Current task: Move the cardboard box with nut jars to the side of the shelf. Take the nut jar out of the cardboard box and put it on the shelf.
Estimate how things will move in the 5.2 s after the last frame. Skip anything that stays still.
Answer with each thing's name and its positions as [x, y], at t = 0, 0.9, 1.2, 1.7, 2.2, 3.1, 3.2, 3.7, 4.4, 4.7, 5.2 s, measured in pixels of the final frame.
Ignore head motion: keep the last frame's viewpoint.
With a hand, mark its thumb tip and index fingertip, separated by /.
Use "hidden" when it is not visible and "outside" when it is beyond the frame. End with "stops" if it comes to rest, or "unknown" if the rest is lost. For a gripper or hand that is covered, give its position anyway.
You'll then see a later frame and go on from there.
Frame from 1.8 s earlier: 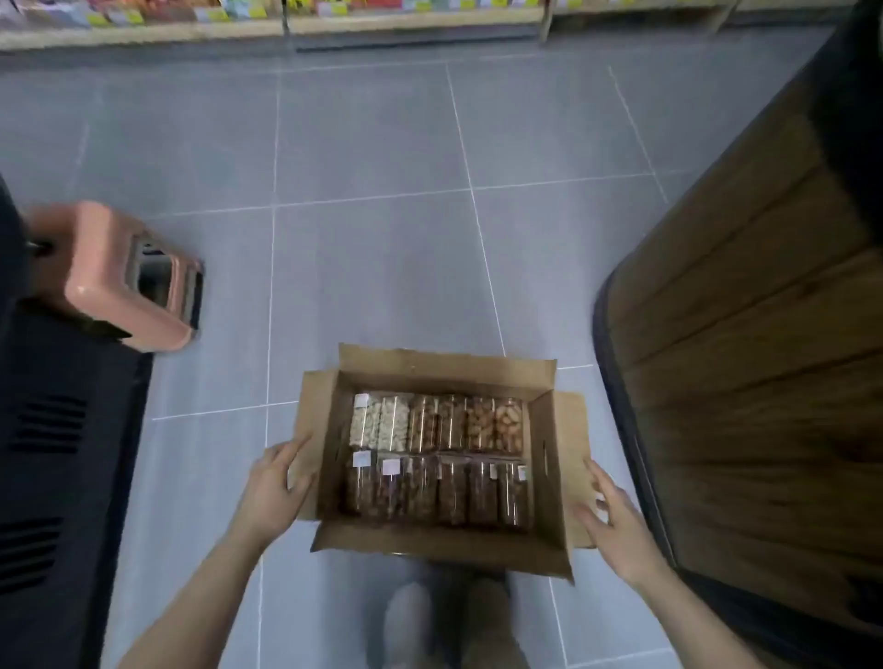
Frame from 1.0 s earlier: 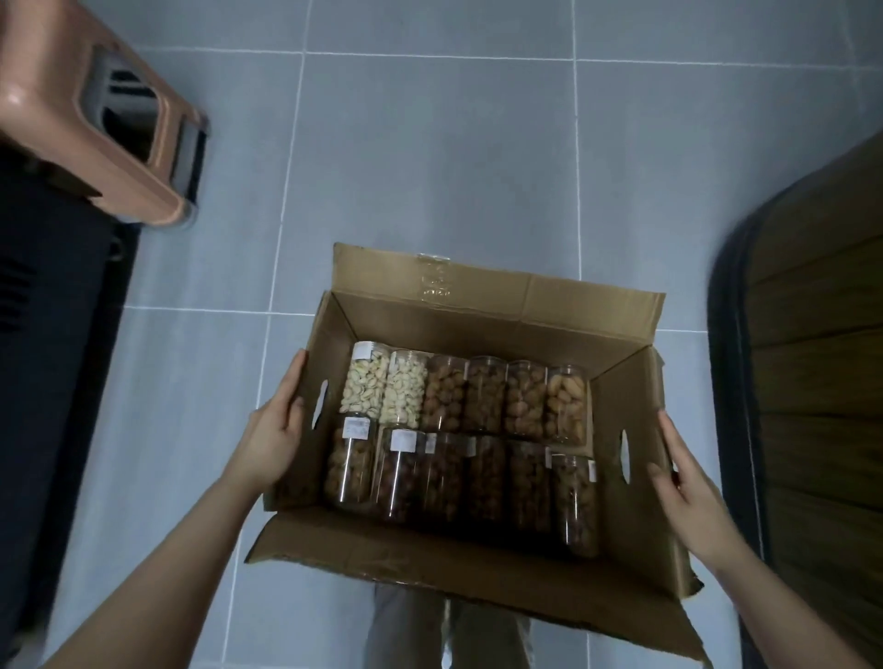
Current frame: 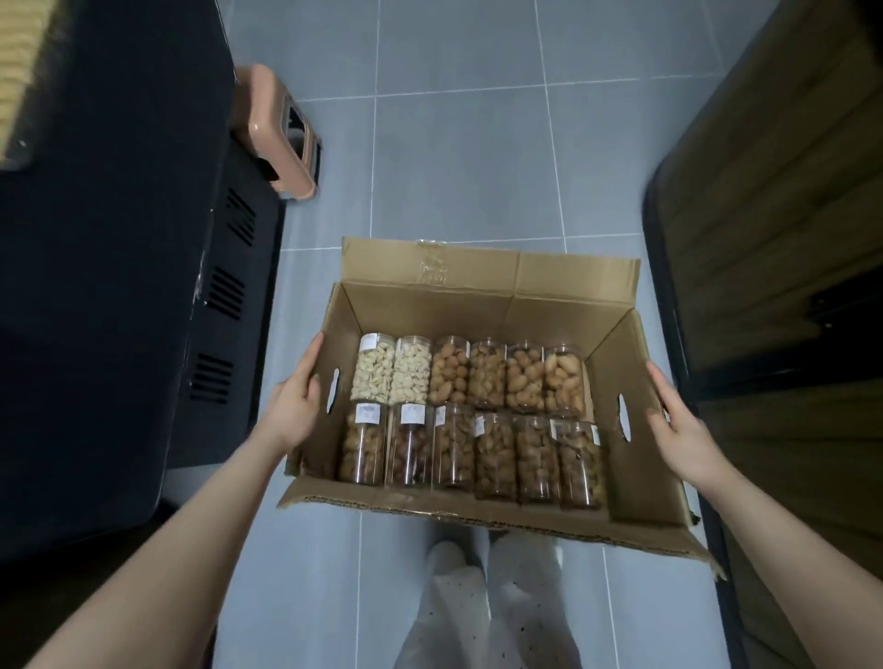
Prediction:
open cardboard box: [483, 407] outside outside outside outside outside stops
clear jar of pistachios: [411, 370] [411, 370] [411, 370] [411, 370] [411, 370] [411, 370] outside outside outside outside outside
clear jar of pistachios: [373, 368] [373, 368] [373, 368] [373, 368] [373, 368] [373, 368] [373, 368] [373, 368] [373, 368] outside outside
left hand: [317, 373]/[323, 329] outside outside outside outside outside outside outside outside outside outside
right hand: [645, 403]/[642, 356] outside outside outside outside outside outside outside outside outside outside

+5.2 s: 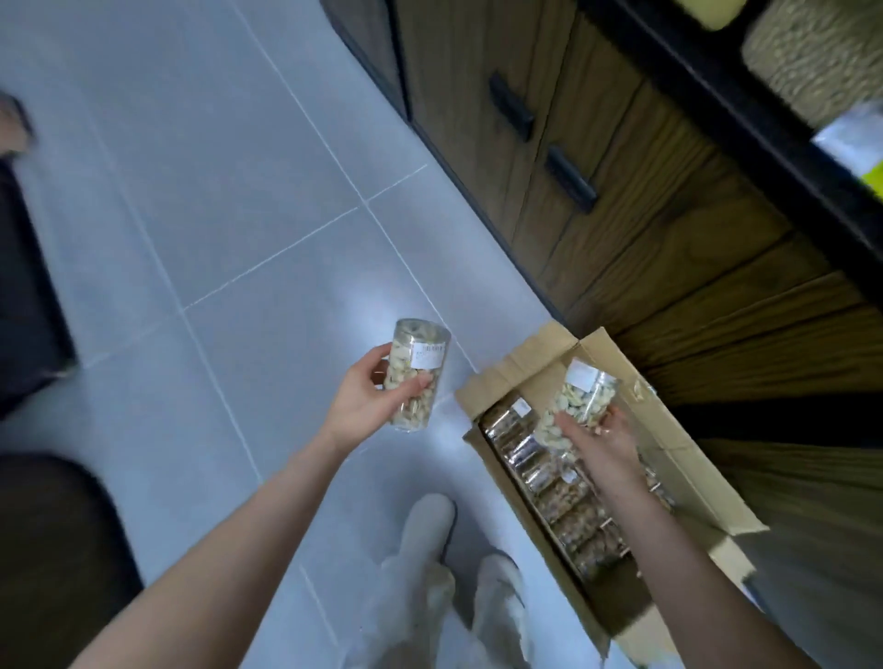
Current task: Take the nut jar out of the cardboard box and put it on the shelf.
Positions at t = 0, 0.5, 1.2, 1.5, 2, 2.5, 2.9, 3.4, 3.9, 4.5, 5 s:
clear jar of pistachios: [414, 374] outside hidden hidden hidden hidden hidden hidden hidden hidden hidden
clear jar of pistachios: [575, 407] [302, 508] hidden hidden hidden hidden hidden hidden hidden hidden hidden
left hand: [427, 381]/[414, 356] outside unknown
right hand: [550, 411]/[600, 402] [265, 611]/[303, 481] unknown

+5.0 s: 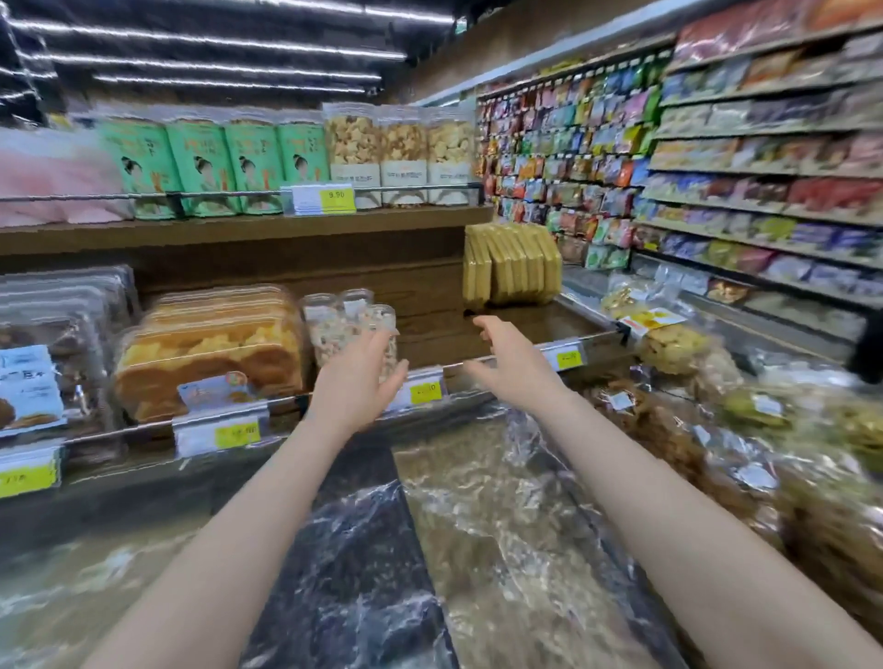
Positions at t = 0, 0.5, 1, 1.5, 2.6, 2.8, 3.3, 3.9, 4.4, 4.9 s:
left hand: [403, 357]/[395, 327] outside unknown
right hand: [462, 360]/[474, 316] outside unknown

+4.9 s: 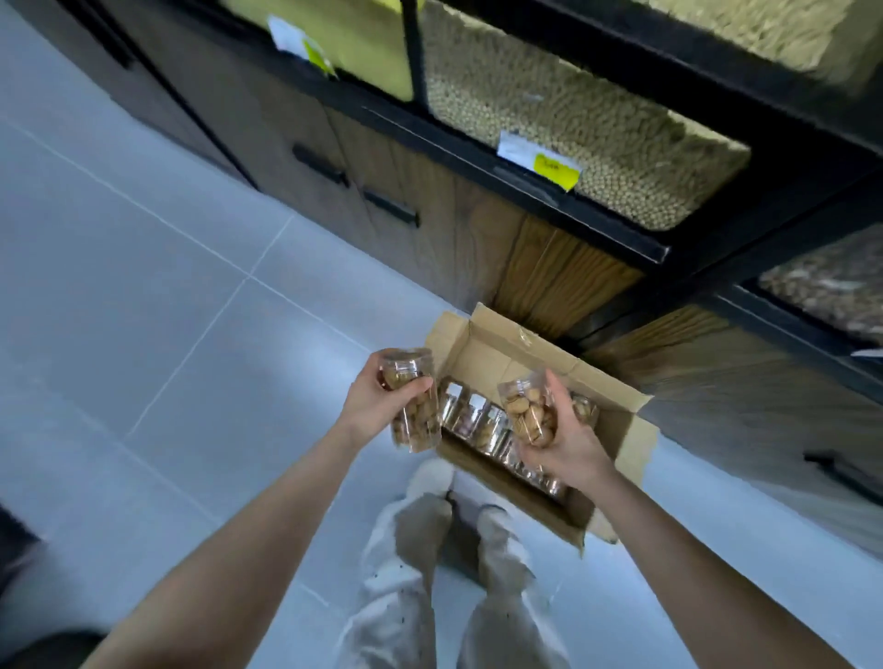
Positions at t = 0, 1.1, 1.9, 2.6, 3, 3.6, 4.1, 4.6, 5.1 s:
clear jar of pecans: [528, 411] outside hidden hidden hidden hidden hidden hidden hidden
clear jar of almonds: [411, 400] outside hidden hidden hidden hidden hidden hidden hidden
right hand: [513, 448]/[548, 363] outside unknown

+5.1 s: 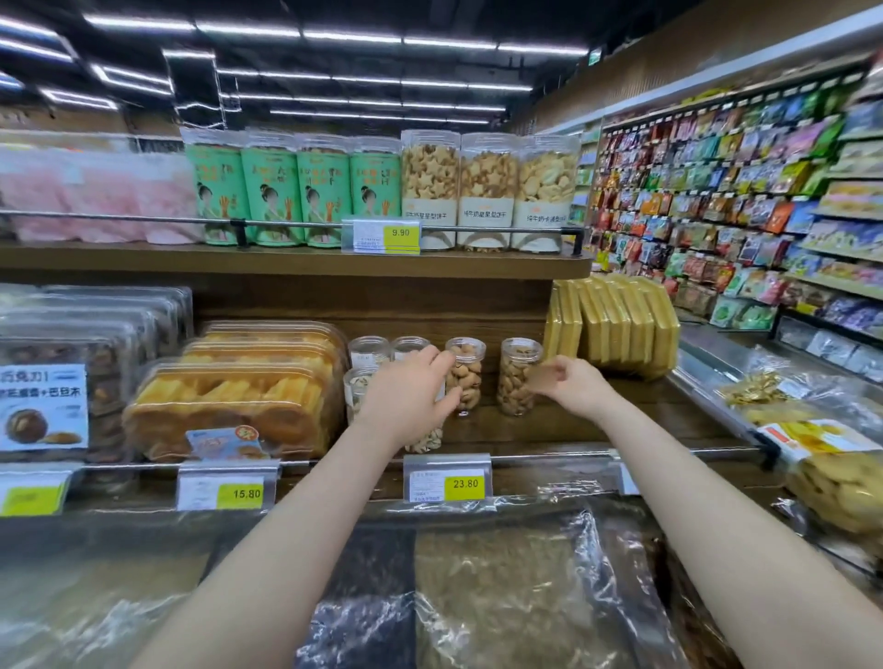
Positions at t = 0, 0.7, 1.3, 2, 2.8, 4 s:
left hand: [461, 380]/[455, 354] outside unknown
right hand: [524, 385]/[536, 369] outside unknown

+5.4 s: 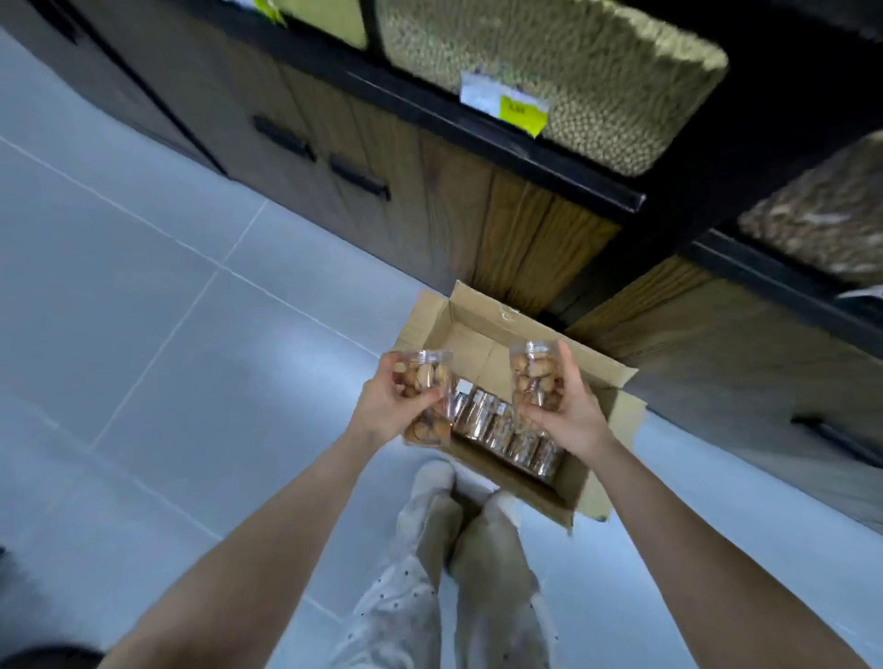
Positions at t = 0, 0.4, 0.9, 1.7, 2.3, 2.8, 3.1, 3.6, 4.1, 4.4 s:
clear jar of pecans: [537, 383] [559, 411] [424, 584] hidden hidden hidden hidden hidden hidden hidden
clear jar of pecans: [425, 397] [391, 440] outside hidden hidden hidden hidden hidden hidden hidden
left hand: [443, 394]/[417, 362] [406, 434]/[355, 392] outside unknown
right hand: [513, 405]/[560, 335] [544, 478]/[573, 326] outside/[364, 542] unknown

